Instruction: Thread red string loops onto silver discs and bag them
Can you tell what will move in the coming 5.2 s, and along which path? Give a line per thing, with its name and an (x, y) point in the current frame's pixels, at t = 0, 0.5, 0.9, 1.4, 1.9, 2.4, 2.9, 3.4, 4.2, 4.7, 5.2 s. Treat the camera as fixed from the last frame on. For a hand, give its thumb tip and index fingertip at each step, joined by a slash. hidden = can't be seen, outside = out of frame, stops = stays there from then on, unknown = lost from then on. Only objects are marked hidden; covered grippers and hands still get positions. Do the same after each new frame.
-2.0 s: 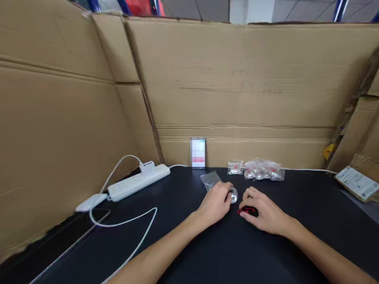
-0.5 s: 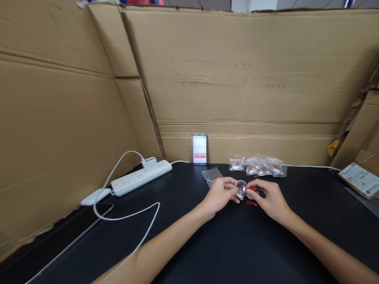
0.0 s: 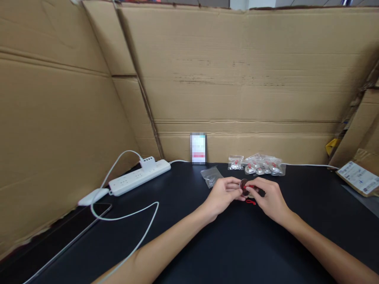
silver disc: (243, 187) (245, 187) (244, 190) (244, 190) (243, 189) (233, 192) (233, 193) hidden hidden hidden hidden
silver disc: hidden hidden hidden (251, 193) (251, 193) (251, 193) (249, 192) (245, 200) (239, 185) (244, 185) (243, 189)
red string loop: (249, 188) (253, 186) (249, 190) (246, 191) (250, 189) (231, 192) hidden hidden hidden hidden hidden
red string loop: (250, 202) (250, 202) (250, 202) (250, 202) (250, 202) (250, 202) hidden hidden (249, 188) (252, 186) (252, 189)
left hand: (249, 190)/(247, 185) (251, 191)/(250, 185) (248, 189)/(244, 187) (245, 191)/(238, 190) (246, 187)/(244, 190) (234, 190)/(234, 194) (236, 191)/(237, 184) (246, 201)/(244, 195) (244, 185)/(245, 188) (251, 190)/(252, 189) (251, 188)/(253, 190)
right hand: (249, 187)/(245, 189) (251, 188)/(248, 191) (248, 190)/(243, 191) (244, 198)/(243, 180) (245, 197)/(242, 184) (251, 203)/(250, 206) (255, 185)/(254, 189) (249, 194)/(247, 199) (248, 190)/(243, 188) (251, 186)/(247, 188) (250, 189)/(246, 191)

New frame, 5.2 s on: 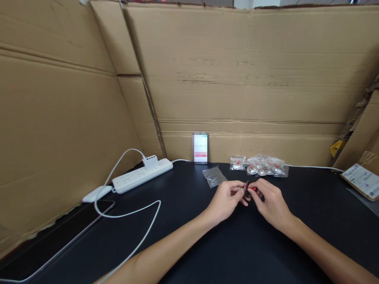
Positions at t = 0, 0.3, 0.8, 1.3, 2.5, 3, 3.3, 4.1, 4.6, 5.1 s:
silver disc: hidden hidden hidden (235, 193) (242, 184) (244, 184) (244, 185) (245, 189) (243, 191) (240, 200)
silver disc: (246, 189) (244, 189) (249, 192) (256, 184) (245, 184) (246, 184) (245, 186) (245, 190) (244, 192) (240, 201)
red string loop: (254, 189) (252, 190) (247, 192) (255, 183) hidden hidden (250, 185) (249, 189) (249, 189) (246, 199)
left hand: (253, 189)/(255, 190) (249, 189)/(247, 191) (245, 189)/(245, 191) (236, 187)/(239, 184) (244, 180)/(248, 181) (245, 182)/(248, 178) (245, 181)/(248, 178) (247, 187)/(250, 181) (246, 189)/(248, 181) (242, 197)/(248, 186)
right hand: (252, 189)/(248, 191) (250, 192)/(243, 192) (243, 201)/(245, 187) (254, 182)/(256, 179) (249, 190)/(245, 182) (249, 191)/(246, 183) (250, 187)/(248, 177) (250, 185)/(252, 191) (250, 188)/(251, 191) (248, 197)/(240, 184)

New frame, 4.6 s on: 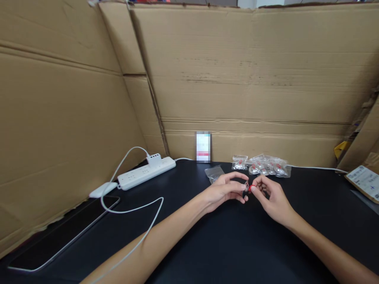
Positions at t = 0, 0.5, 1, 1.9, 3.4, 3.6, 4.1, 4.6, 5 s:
silver disc: (245, 190) (241, 199) (239, 210) (244, 193) (253, 177) (249, 182) (247, 191) (241, 198) (241, 198)
silver disc: (246, 190) (242, 199) (241, 210) (245, 193) (255, 177) (251, 182) (248, 191) (242, 198) (241, 198)
red string loop: (250, 189) (247, 198) (245, 212) (249, 196) (255, 182) (252, 185) (251, 194) (244, 198) (241, 197)
clear zip bag: (214, 174) (214, 174) (214, 174) (214, 174) (239, 177) (239, 182) (242, 194) stops
left hand: (248, 188)/(250, 180) (243, 196)/(249, 186) (240, 206)/(249, 197) (243, 179)/(248, 195) (237, 170)/(236, 171) (237, 172)/(237, 172) (252, 194)/(253, 183) (253, 189)/(253, 182) (251, 185)/(250, 177)
right hand: (251, 187)/(253, 191) (249, 196)/(242, 183) (245, 213)/(240, 212) (248, 195)/(250, 198) (256, 181)/(258, 185) (253, 184)/(254, 187) (249, 195)/(251, 193) (248, 195)/(246, 199) (249, 190)/(247, 195)

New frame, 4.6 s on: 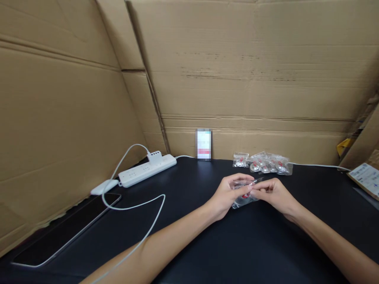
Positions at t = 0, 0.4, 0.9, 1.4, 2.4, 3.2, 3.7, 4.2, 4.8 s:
silver disc: (243, 195) (242, 195) (244, 189) (247, 191) (248, 195) (249, 197) (250, 202) (252, 206) (251, 206)
silver disc: (243, 195) (243, 195) (244, 189) (248, 191) (248, 195) (249, 197) (250, 202) (253, 206) (252, 206)
red string loop: (245, 196) (242, 194) (245, 186) (249, 191) (248, 194) (250, 197) (250, 200) stops
clear zip bag: (244, 195) (244, 193) (244, 187) (247, 186) (248, 191) (248, 194) (249, 198) (252, 202) (251, 202)
left hand: (254, 187)/(254, 179) (253, 182)/(252, 174) (249, 176)/(249, 167) (246, 174)/(251, 183) (242, 169)/(245, 175) (248, 180)/(247, 177) (250, 183)/(248, 187) (251, 185)/(248, 194) (253, 190)/(248, 198)
right hand: (250, 192)/(248, 196) (251, 187)/(248, 192) (252, 183)/(252, 185) (258, 178)/(258, 185) (257, 182)/(251, 176) (255, 182)/(254, 186) (254, 183)/(253, 189) (251, 189)/(250, 192) (251, 188)/(250, 192)

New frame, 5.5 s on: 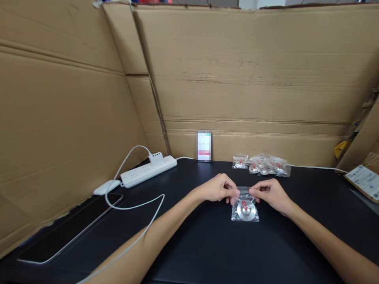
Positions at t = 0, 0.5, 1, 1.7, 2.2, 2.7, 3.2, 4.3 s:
silver disc: (246, 211) (243, 207) (242, 196) (245, 187) (215, 175) (216, 173) hidden hidden
silver disc: (246, 211) (244, 207) (243, 196) (245, 187) (215, 175) (217, 173) hidden hidden
red string loop: (244, 204) (242, 202) (241, 194) (245, 185) (215, 172) (215, 170) hidden hidden
clear zip bag: (245, 205) (242, 203) (242, 191) (245, 182) (215, 172) (216, 170) (222, 167) (304, 178)
left hand: (242, 194)/(238, 202) (239, 194)/(234, 200) (243, 183)/(240, 187) (250, 189)/(248, 188) (220, 172)/(212, 178) (213, 169)/(204, 169) (223, 176)/(224, 176) (236, 184)/(238, 185)
right hand: (249, 191)/(249, 196) (249, 190)/(250, 194) (250, 189)/(249, 186) (250, 187)/(251, 185) (252, 183)/(253, 188) (253, 183)/(253, 188) (250, 186)/(251, 190) (310, 185)/(307, 185)

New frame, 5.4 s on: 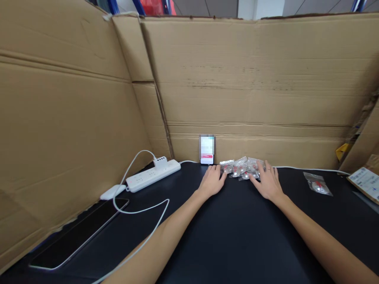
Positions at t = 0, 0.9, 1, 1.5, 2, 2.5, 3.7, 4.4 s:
clear zip bag: (227, 167) (229, 168) (235, 177) (243, 186) (244, 184) (248, 179) (253, 186) (214, 186)
silver discs with red loop: (227, 170) (227, 170) (232, 176) (241, 184) (239, 182) (240, 178) (253, 186) (256, 182)
left hand: (227, 171)/(224, 168) (234, 168)/(228, 165) (243, 175)/(237, 171) (252, 182)/(251, 182) (251, 186)/(250, 184) (249, 178)/(244, 173) (252, 183)/(254, 181) (209, 177)/(213, 176)
right hand: (252, 174)/(258, 161) (254, 174)/(261, 161) (256, 173)/(256, 163) (252, 182)/(252, 188) (254, 183)/(254, 170) (265, 174)/(267, 166) (252, 187)/(251, 187) (257, 179)/(259, 182)

